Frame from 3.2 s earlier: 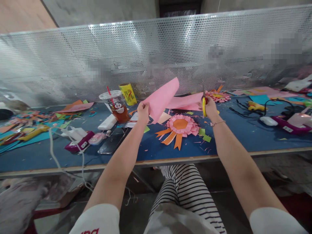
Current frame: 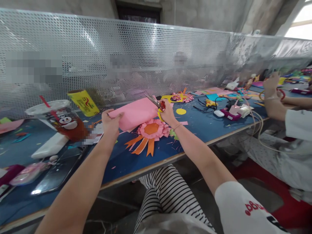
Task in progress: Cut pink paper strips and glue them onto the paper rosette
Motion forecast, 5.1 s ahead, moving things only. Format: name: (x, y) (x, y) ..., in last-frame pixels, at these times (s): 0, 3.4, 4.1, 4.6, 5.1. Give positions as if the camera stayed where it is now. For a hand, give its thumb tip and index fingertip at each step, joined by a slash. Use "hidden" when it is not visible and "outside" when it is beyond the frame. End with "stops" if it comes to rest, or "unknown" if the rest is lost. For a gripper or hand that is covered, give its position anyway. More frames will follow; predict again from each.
pink paper sheet: (135, 112) (156, 109) stops
scissors with yellow and red handles: (159, 106) hidden hidden (172, 115) (173, 116)
pink and orange paper rosette: (151, 129) (152, 130) (151, 135) stops
left hand: (123, 113)/(113, 111) (143, 130)/(142, 123) (142, 125)/(140, 126) (146, 131)/(145, 127) (146, 129)/(145, 129)

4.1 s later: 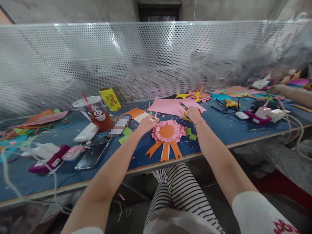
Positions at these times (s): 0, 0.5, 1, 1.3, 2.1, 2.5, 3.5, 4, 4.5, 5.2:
left hand: (159, 121)/(156, 121) (162, 126)/(161, 123) (162, 125)/(161, 125) (161, 125)/(161, 125) (159, 125)/(160, 126) (161, 127)/(161, 127) (159, 127)/(160, 127) (159, 129)/(160, 130) (157, 129)/(161, 129) (160, 129)/(159, 128)

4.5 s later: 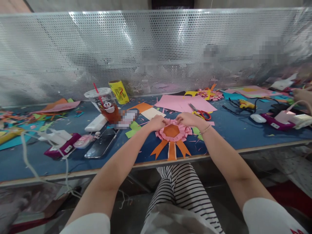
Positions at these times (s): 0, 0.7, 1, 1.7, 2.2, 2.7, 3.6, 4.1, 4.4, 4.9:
left hand: (163, 125)/(167, 126) (167, 125)/(165, 124) (165, 124)/(165, 124) (167, 125)/(170, 122) (168, 125)/(169, 124) (167, 125)/(170, 125) (168, 125)/(170, 124) (167, 125)/(168, 124) (170, 125)/(171, 124) (165, 122)/(166, 123)
right hand: (183, 123)/(177, 123) (179, 123)/(175, 122) (177, 123)/(176, 123) (174, 124)/(173, 124) (176, 124)/(173, 125) (177, 124)/(172, 125) (177, 125)/(173, 129) (177, 123)/(175, 123) (177, 122)/(174, 124) (176, 118)/(175, 119)

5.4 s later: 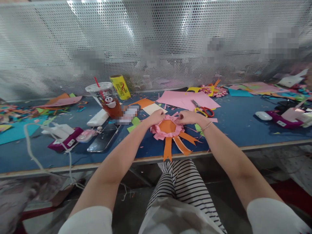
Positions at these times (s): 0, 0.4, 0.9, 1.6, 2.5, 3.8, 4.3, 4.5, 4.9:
left hand: (164, 115)/(164, 117) (161, 113)/(160, 117) (164, 117)/(164, 116) (161, 118)/(163, 115) (166, 117)/(170, 116) (166, 117)/(167, 118) (167, 118)/(168, 117) (166, 117)/(167, 118) (163, 121)/(166, 122)
right hand: (176, 123)/(181, 122) (178, 114)/(178, 112) (177, 114)/(176, 115) (176, 115)/(175, 116) (175, 118)/(172, 118) (175, 117)/(171, 116) (172, 116)/(171, 116) (172, 117)/(171, 116) (173, 119)/(171, 119)

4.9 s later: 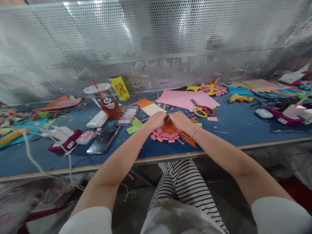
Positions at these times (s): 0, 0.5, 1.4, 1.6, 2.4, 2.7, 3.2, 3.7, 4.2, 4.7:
left hand: (162, 121)/(166, 122) (162, 124)/(167, 122) (164, 123)/(167, 121) (162, 124)/(166, 124) (169, 119)/(173, 119) (172, 124)/(175, 124) (172, 123)/(176, 123) (171, 123)/(173, 122) (167, 120)/(170, 122) (165, 121)/(168, 123)
right hand: (172, 119)/(170, 119) (175, 120)/(172, 120) (175, 122)/(171, 121) (176, 121)/(170, 121) (183, 120)/(181, 120) (182, 122)/(180, 123) (179, 122)/(177, 117) (178, 124)/(176, 118) (175, 121)/(171, 116) (172, 121)/(169, 116)

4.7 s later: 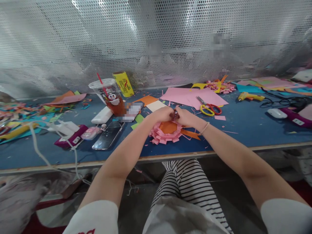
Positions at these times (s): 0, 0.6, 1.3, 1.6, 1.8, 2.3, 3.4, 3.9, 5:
right hand: (177, 119)/(174, 114) (178, 118)/(176, 115) (183, 123)/(175, 119) (181, 121)/(175, 118) (180, 118)/(175, 116) (177, 118)/(175, 114) (180, 118)/(175, 113) (179, 121)/(175, 119) (182, 124)/(177, 123)

